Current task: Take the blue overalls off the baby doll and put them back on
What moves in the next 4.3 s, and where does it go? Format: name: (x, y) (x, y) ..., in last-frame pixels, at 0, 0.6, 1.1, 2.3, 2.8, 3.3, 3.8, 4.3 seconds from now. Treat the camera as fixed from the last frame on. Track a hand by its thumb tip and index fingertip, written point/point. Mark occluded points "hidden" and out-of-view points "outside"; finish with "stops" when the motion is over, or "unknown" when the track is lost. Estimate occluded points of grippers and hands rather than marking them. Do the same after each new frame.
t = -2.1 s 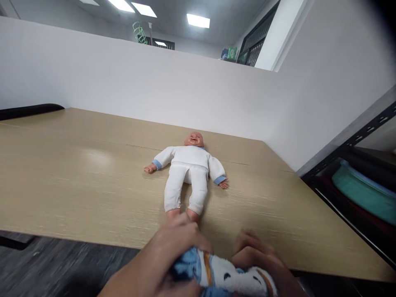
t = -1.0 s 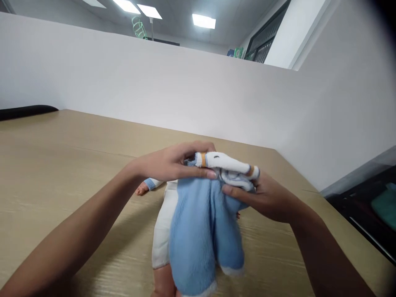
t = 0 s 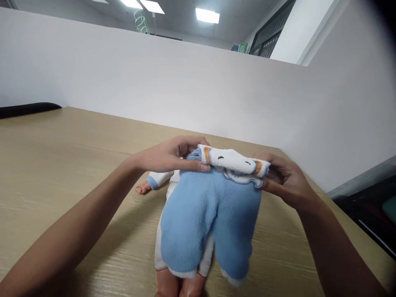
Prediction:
blue fleece overalls: (213, 208) (204, 203) (210, 203) (211, 211) (215, 212) (226, 208) (238, 266) outside
left hand: (211, 171)/(208, 163) (218, 164)/(218, 166) (213, 163)/(212, 163) (206, 176)/(207, 182) (209, 173)/(211, 179) (204, 202)/(199, 202) (205, 276)/(214, 260) outside/(182, 264)
right hand: (253, 184)/(253, 177) (232, 224)/(215, 190) (266, 186)/(259, 193) (227, 224)/(208, 204) (240, 245)/(204, 206) unknown

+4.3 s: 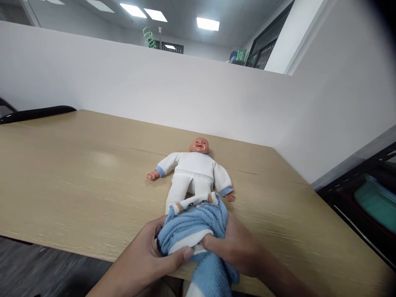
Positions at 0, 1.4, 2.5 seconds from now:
blue fleece overalls: (199, 236) (189, 223) (185, 224)
left hand: (193, 245)/(187, 219) (175, 213)/(177, 202) (171, 221)/(173, 201)

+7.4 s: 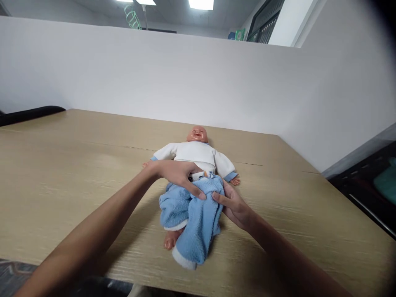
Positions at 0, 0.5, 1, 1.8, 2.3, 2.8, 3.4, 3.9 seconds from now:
blue fleece overalls: (195, 211) (200, 212) (202, 208) (200, 204) (203, 222) (200, 226) (201, 208) (197, 208)
left hand: (205, 197)/(199, 187) (199, 215)/(204, 210) (193, 211)/(202, 212) (206, 194)/(209, 196) (198, 222)/(206, 201) (197, 224)/(209, 199) (197, 207)/(209, 199) (194, 217)/(202, 193)
right hand: (210, 194)/(205, 177) (219, 200)/(215, 207) (222, 213)/(212, 213) (213, 195)/(208, 189) (215, 235)/(217, 223) (216, 237)/(214, 224) (218, 225)/(225, 210) (218, 220)/(215, 202)

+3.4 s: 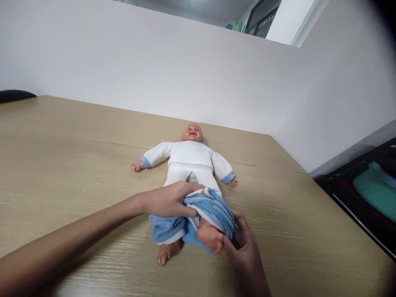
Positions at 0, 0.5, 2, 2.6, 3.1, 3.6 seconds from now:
blue fleece overalls: (198, 214) (194, 216) (184, 199) (188, 188) stops
left hand: (194, 215)/(208, 205) (191, 228)/(200, 199) (172, 172)/(171, 175) (177, 160)/(175, 168) (164, 179)/(169, 173) (168, 167)/(170, 170)
right hand: (216, 232)/(223, 215) (216, 228)/(213, 207) (211, 186)/(210, 192) (211, 170)/(208, 171) (215, 191)/(209, 182) (216, 174)/(211, 170)

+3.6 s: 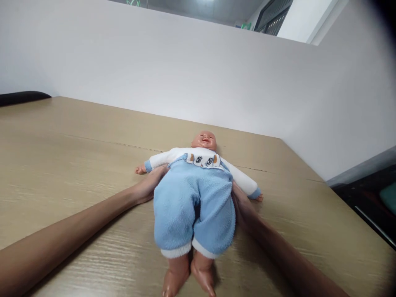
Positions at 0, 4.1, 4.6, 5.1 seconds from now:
right hand: (226, 180)/(220, 175) (225, 188)/(227, 197) unknown

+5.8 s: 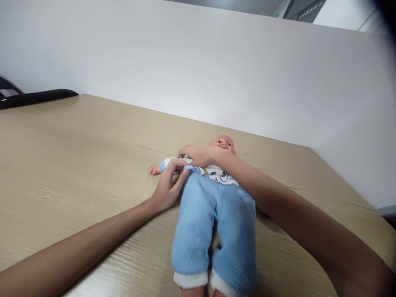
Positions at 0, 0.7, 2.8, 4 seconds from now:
left hand: (189, 170)/(190, 170) (181, 179)/(186, 174) unknown
right hand: (186, 165)/(180, 164) (203, 159)/(189, 154) (216, 159)/(220, 161) (280, 193)/(287, 182)

